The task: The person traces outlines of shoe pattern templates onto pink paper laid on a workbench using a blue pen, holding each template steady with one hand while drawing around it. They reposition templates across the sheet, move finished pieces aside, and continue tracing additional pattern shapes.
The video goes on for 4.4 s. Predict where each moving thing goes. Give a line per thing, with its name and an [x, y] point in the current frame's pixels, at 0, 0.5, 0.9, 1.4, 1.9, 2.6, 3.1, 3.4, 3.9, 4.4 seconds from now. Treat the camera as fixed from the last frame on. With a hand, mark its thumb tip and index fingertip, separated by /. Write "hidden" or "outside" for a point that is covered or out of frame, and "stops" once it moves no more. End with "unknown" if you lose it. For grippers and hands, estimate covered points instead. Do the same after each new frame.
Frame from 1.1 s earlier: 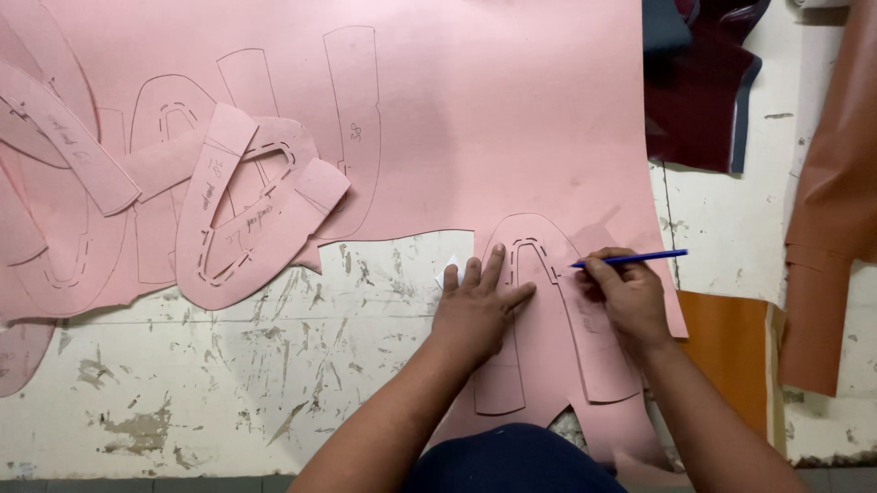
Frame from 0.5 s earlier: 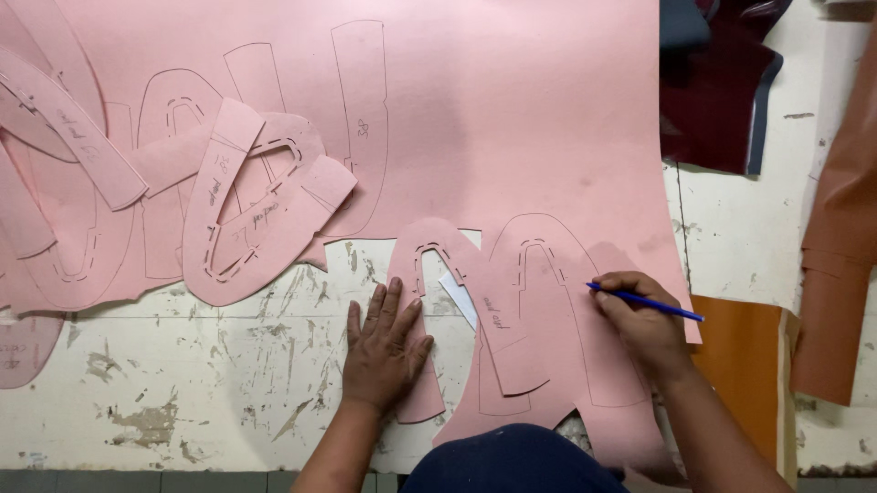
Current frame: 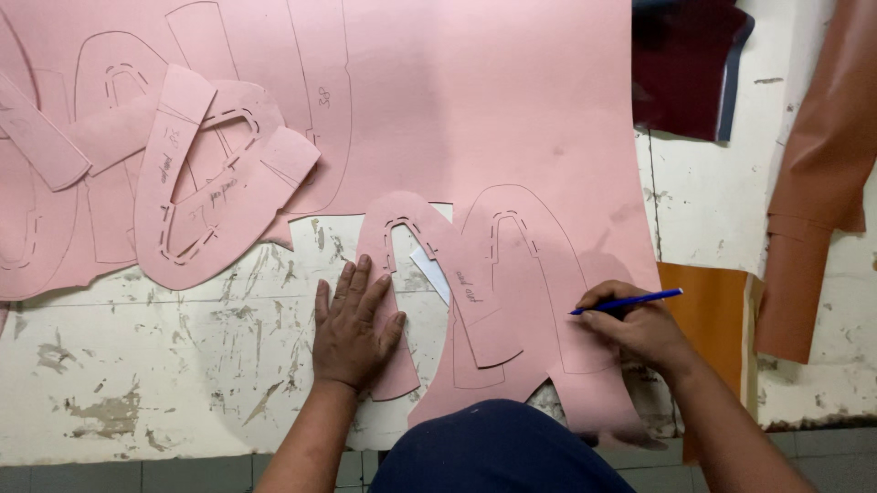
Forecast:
blue pen: [628, 301] [617, 301] [624, 299] [625, 300] [644, 285] [532, 303] [511, 310] [462, 315] [328, 246] [349, 262]
pink U-shaped shoe template: [455, 271] [455, 271] [455, 271] [455, 271] [456, 269] [458, 266] [494, 255] [486, 216] [325, 213] [312, 226]
pink U-shaped template with wide end tabs: [230, 205] [230, 205] [230, 205] [230, 205] [230, 205] [230, 205] [230, 205] [241, 202] [305, 188] [319, 200]
pink slotted U-shaped template: [240, 99] [240, 99] [240, 99] [240, 99] [240, 99] [240, 99] [240, 99] [240, 99] [240, 99] [282, 110]
left hand: [399, 315]/[386, 275] [400, 315]/[385, 275] [401, 314]/[386, 275] [401, 314]/[387, 275] [398, 320]/[381, 283] [384, 367]/[364, 320] [184, 270]/[115, 240] [182, 257]/[132, 215] [142, 189]/[106, 151] [210, 250]/[203, 225]
right hand: [585, 319]/[584, 309] [577, 319]/[576, 314] [585, 318]/[582, 310] [586, 314]/[584, 309] [612, 286]/[597, 296] [516, 324]/[512, 306] [476, 336]/[525, 312] [429, 320]/[435, 326] [316, 266]/[324, 264] [340, 267]/[342, 260]

